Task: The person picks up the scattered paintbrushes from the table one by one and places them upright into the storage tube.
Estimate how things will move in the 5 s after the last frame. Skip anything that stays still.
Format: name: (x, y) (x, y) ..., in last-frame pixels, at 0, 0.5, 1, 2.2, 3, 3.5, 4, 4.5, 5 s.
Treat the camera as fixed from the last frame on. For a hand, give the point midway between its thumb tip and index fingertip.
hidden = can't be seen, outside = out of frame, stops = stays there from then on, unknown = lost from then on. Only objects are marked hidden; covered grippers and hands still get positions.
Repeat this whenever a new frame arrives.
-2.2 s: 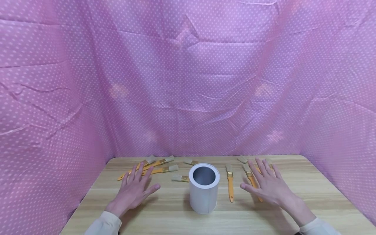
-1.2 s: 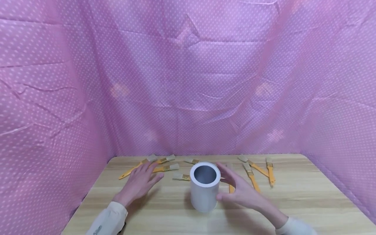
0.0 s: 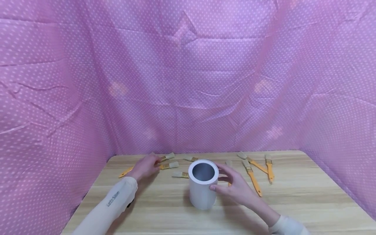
orange-handled paintbrush: (162, 167) (162, 168) (161, 165) (176, 150) (197, 147) (202, 157) (203, 162) (205, 165) (208, 177)
left hand: (157, 167) (156, 170) (157, 167) (171, 155) (194, 151) (199, 159) (201, 163) (203, 165) (204, 165)

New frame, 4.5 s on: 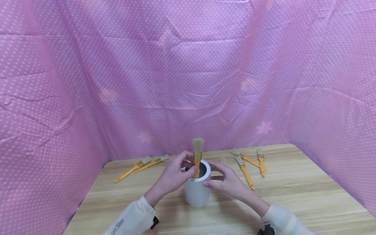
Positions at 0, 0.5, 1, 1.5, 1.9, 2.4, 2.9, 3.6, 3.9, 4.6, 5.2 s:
orange-handled paintbrush: (197, 163) (201, 174) stops
left hand: (194, 163) (196, 163) (186, 157) (167, 156) (153, 157) (140, 159) (132, 165) (129, 170) stops

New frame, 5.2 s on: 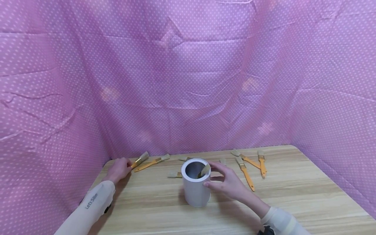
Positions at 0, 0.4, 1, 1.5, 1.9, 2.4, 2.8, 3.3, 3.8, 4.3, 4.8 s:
wide orange-handled paintbrush: (134, 164) (134, 161) (144, 153) (154, 150) (163, 150) (177, 146) (188, 149) (197, 162) (199, 163) (198, 170) (198, 170)
left hand: (128, 167) (131, 165) (140, 156) (151, 152) (160, 152) (173, 149) (185, 152) (193, 164) (195, 165) (195, 165) (181, 157)

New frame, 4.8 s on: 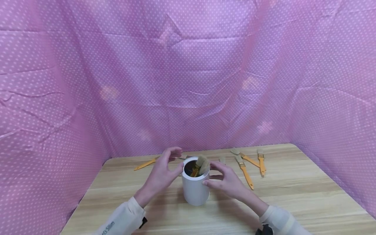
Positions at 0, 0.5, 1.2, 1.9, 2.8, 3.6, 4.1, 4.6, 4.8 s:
orange-handled paintbrush: (150, 162) (150, 162) (150, 162) (154, 159) (155, 160) (155, 158) (164, 149) (176, 145) (180, 144)
left hand: (180, 157) (166, 151) (152, 156) (149, 163) (150, 162) (151, 160) (158, 153) (171, 148) (175, 148)

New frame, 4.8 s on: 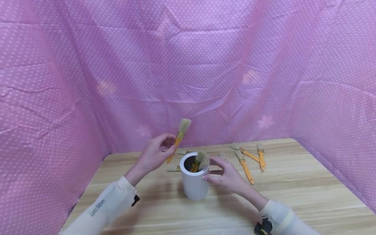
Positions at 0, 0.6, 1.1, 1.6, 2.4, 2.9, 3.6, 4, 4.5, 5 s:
white cylindrical storage tube: (195, 177) (195, 177) (195, 177) (195, 177) (195, 177) (195, 177) (195, 177) (195, 177) (183, 179) (169, 177)
orange-handled paintbrush: (178, 140) (186, 144) (191, 151) (195, 156) (164, 165) stops
left hand: (174, 144) (184, 149) (189, 155) (192, 160) (186, 152) (178, 149) (184, 158) (188, 163) (175, 165) (160, 163)
right hand: (200, 168) (201, 167) (201, 167) (201, 167) (201, 168) (201, 168) (201, 168) (203, 167) (213, 161) (197, 153)

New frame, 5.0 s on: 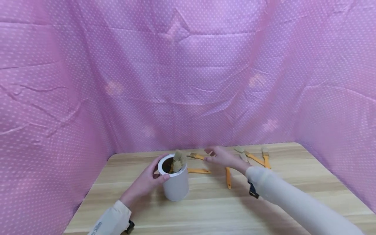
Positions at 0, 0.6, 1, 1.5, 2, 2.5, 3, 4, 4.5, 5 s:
orange-handled paintbrush: (200, 157) (200, 157) (197, 156) (196, 158) (193, 157) (188, 150) (177, 139) (140, 148) (142, 155) (143, 166)
right hand: (202, 155) (199, 155) (198, 157) (198, 159) (197, 158) (193, 152) (185, 142) (161, 151) (162, 155) (164, 156)

